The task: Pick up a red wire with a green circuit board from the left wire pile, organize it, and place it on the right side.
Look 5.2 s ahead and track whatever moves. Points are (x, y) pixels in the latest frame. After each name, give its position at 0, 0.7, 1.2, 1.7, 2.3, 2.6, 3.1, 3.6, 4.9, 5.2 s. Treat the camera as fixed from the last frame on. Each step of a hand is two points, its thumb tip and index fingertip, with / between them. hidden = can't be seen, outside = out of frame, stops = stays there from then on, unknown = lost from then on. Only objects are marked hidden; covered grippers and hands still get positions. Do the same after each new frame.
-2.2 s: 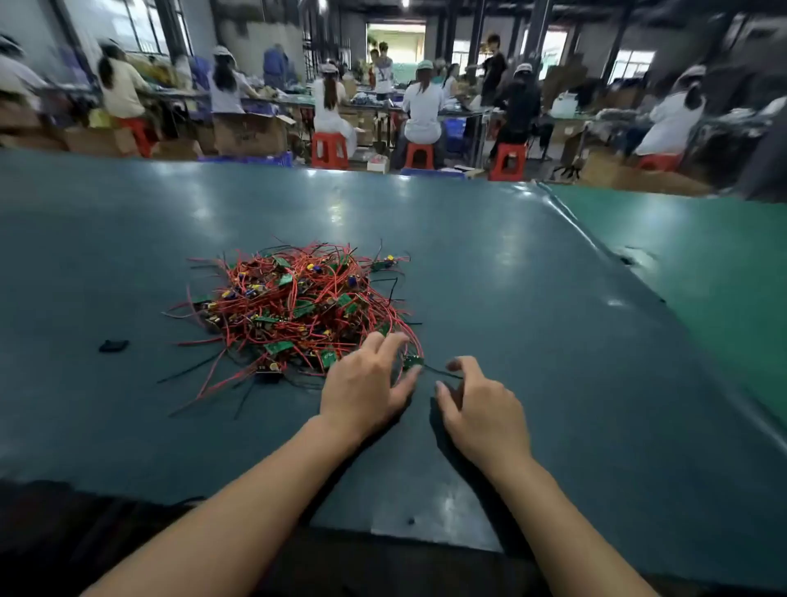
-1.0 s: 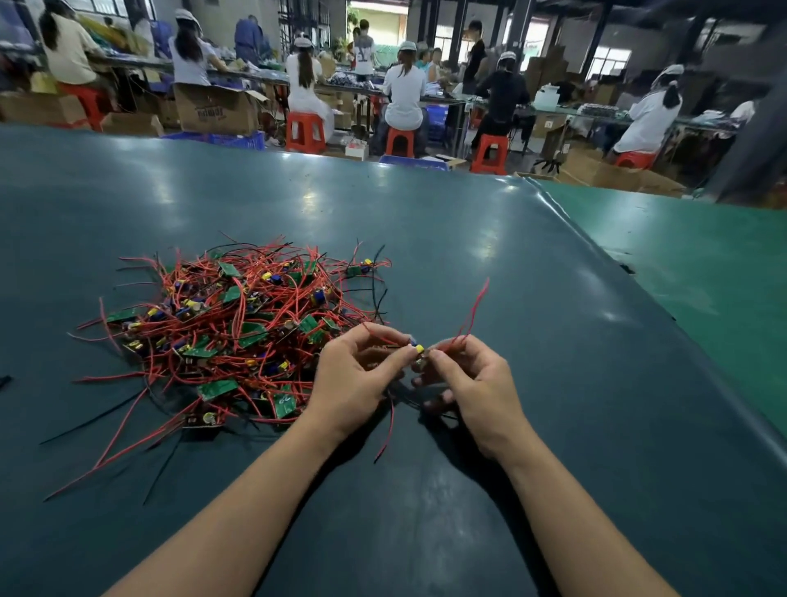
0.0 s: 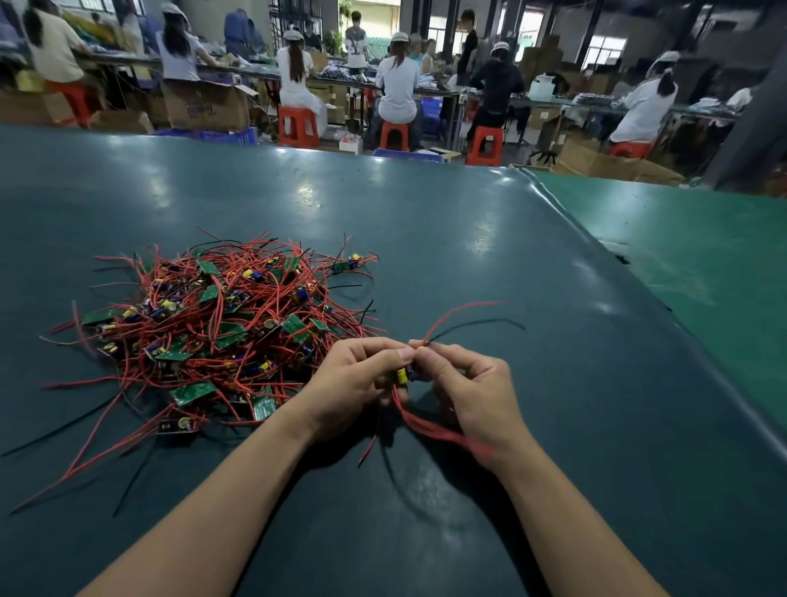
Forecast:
small green circuit board with red and black wires: (403, 373) (402, 397) (393, 367) (398, 341) (406, 331) (410, 340) (421, 353) (427, 360) (426, 346) (470, 327)
left hand: (412, 355)/(419, 362) (413, 379)/(414, 392) (407, 354)/(409, 358) (389, 335)/(403, 316) (400, 336)/(402, 335) (408, 348)/(407, 330) (427, 360)/(416, 359) (430, 371)/(416, 370) (417, 344)/(421, 343) (429, 355)/(426, 347)
right hand: (414, 357)/(407, 349) (479, 319)/(474, 325) (514, 321)/(508, 324) (404, 352)/(407, 325) (417, 345)/(414, 335) (422, 337)/(410, 339) (447, 331)/(426, 346) (516, 327)/(500, 328) (405, 356)/(407, 364) (479, 319)/(461, 350)

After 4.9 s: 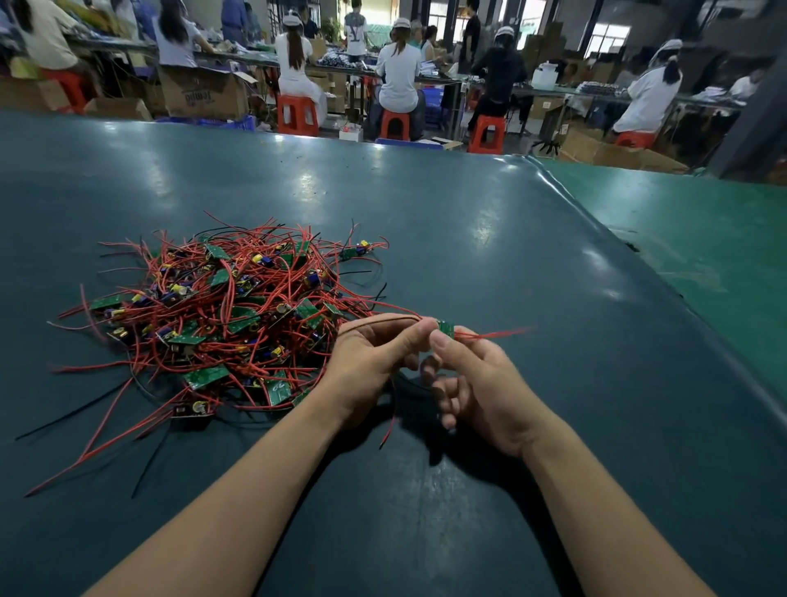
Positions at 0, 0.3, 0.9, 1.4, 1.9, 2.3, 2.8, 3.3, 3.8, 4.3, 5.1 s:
small green circuit board with red and black wires: (444, 329) (487, 310) (615, 379) stops
small green circuit board with red and black wires: hidden hidden hidden (375, 325) (403, 322) (430, 337) (424, 324) (424, 347) (435, 392) (440, 380) (430, 356)
left hand: (434, 326)/(438, 326) (446, 338)/(442, 331) (373, 335)/(362, 315) (374, 328)/(369, 294) (408, 329)/(403, 307) (433, 353)/(423, 325) (428, 337)/(415, 314) (404, 313)/(424, 318) (443, 346)/(444, 364) (447, 351)/(448, 367) (430, 331)/(434, 337)
right hand: (421, 338)/(422, 347) (496, 302)/(478, 333) (525, 315)/(503, 335) (465, 323)/(455, 354) (413, 346)/(408, 334) (440, 321)/(438, 328) (525, 303)/(526, 312) (478, 322)/(476, 338) (443, 348)/(425, 350) (441, 341)/(440, 347) (409, 359)/(412, 377)

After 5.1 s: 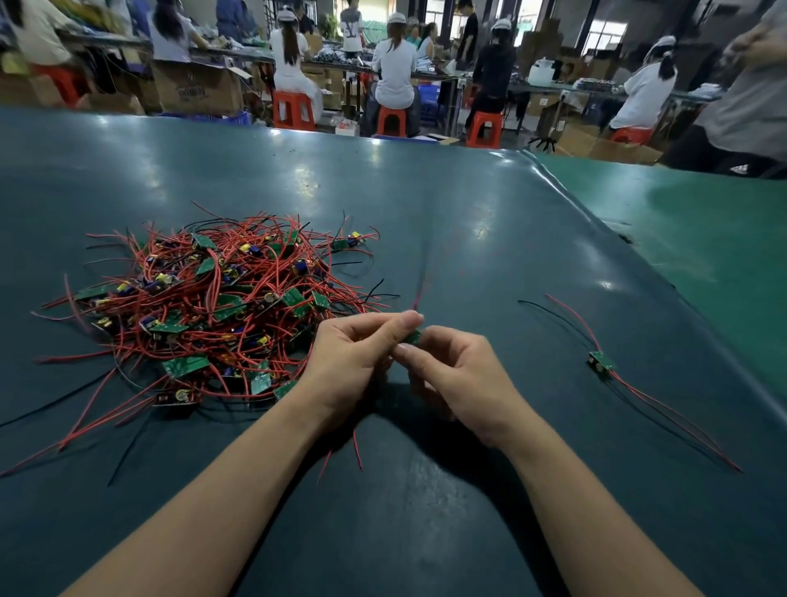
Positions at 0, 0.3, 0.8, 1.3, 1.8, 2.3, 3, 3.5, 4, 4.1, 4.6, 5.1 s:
small green circuit board with red and black wires: (411, 337) (501, 282) (580, 357) stops
small green circuit board with red and black wires: hidden hidden hidden (345, 276) (412, 314) (420, 321) (425, 328) (424, 330) (415, 323) (419, 324) (366, 310) (400, 354)
left hand: (416, 317)/(421, 324) (371, 285)/(387, 297) (344, 317)/(334, 288) (338, 279)/(332, 263) (392, 325)/(405, 289) (410, 317)/(410, 319) (424, 341)/(417, 329) (424, 341)/(417, 327) (418, 335)/(412, 318) (421, 338)/(415, 322) (386, 304)/(368, 314) (414, 319)/(408, 328)
right hand: (395, 346)/(399, 364) (485, 289)/(482, 298) (516, 324)/(511, 327) (438, 311)/(434, 315) (422, 317)/(415, 308) (424, 321)/(423, 322) (436, 308)/(436, 320) (507, 289)/(500, 301) (426, 310)/(412, 333) (427, 313)/(423, 326) (507, 291)/(504, 305) (423, 314)/(408, 332)

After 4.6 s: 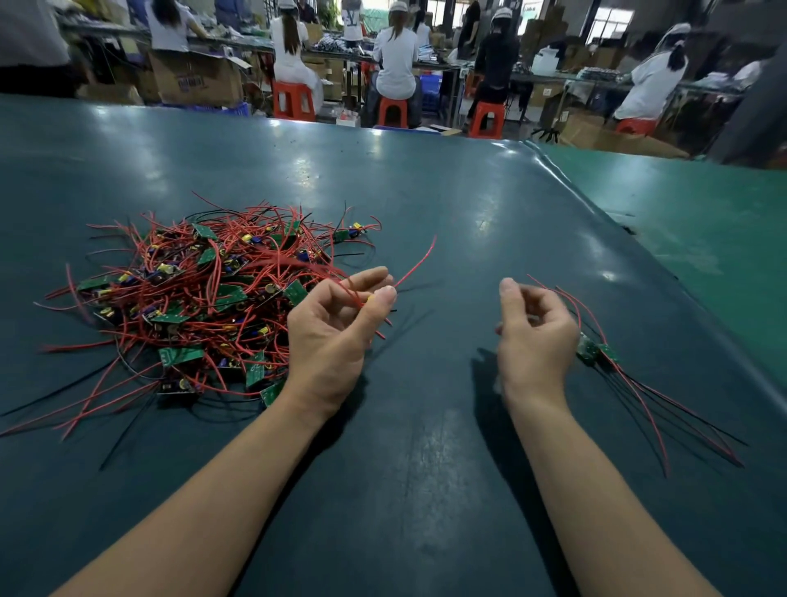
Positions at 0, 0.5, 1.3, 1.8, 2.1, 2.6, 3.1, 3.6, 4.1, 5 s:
small green circuit board with red and black wires: (369, 299) (402, 343) (410, 362) (394, 343) (403, 360) (396, 348) (609, 307) (549, 329) stops
left hand: (388, 294)/(371, 304) (416, 309)/(411, 318) (430, 346)/(416, 357) (418, 327)/(395, 334) (427, 345)/(407, 353) (413, 319)/(425, 323) (376, 303)/(376, 306) (369, 323)/(382, 295) (377, 308)/(375, 306) (434, 342)/(432, 295)
right hand: (510, 281)/(506, 295) (426, 303)/(410, 322) (480, 289)/(474, 304) (464, 291)/(440, 312) (449, 301)/(439, 313) (399, 341)/(397, 358) (589, 279)/(557, 301) (488, 301)/(482, 307) (470, 305)/(462, 308) (475, 292)/(455, 305)

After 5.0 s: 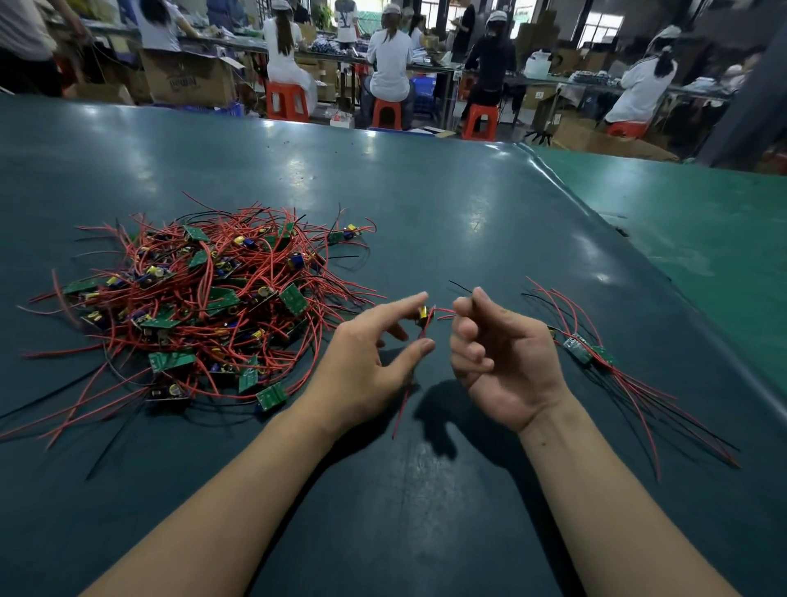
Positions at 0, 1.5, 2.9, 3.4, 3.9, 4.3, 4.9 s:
small green circuit board with red and black wires: (424, 316) (428, 326) (409, 313) (423, 330) (390, 299) (372, 290) (429, 358)
left hand: (430, 345)/(428, 297) (411, 312)/(403, 308) (405, 319)/(404, 307) (421, 334)/(415, 324) (387, 299)/(387, 285) (365, 267)/(385, 288) (442, 338)/(439, 357)
right hand: (472, 294)/(452, 308) (431, 308)/(435, 313) (518, 279)/(484, 295) (461, 291)/(450, 300) (482, 302)/(476, 312) (455, 309)/(453, 302) (427, 315)/(434, 322)

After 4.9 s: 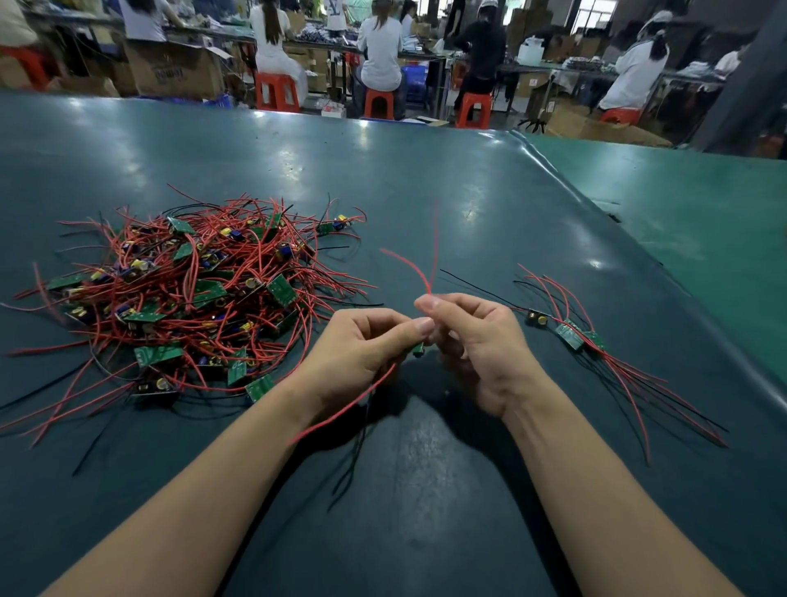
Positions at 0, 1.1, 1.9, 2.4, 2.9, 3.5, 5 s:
small green circuit board with red and black wires: (419, 346) (405, 332) (411, 359) (414, 371) (402, 326) (577, 284) (584, 330)
small green circuit board with red and black wires: (282, 291) (282, 291) (282, 291) (282, 291) (282, 291) hidden (415, 296)
left hand: (431, 325)/(429, 345) (410, 305)/(413, 330) (426, 337)/(432, 362) (435, 344)/(434, 373) (400, 292)/(426, 307) (317, 251)/(337, 264) (394, 294)/(396, 277)
right hand: (417, 303)/(424, 310) (415, 299)/(424, 316) (426, 318)/(399, 324) (479, 280)/(467, 287) (392, 328)/(393, 347) (559, 266)/(536, 291) (433, 293)/(433, 269)

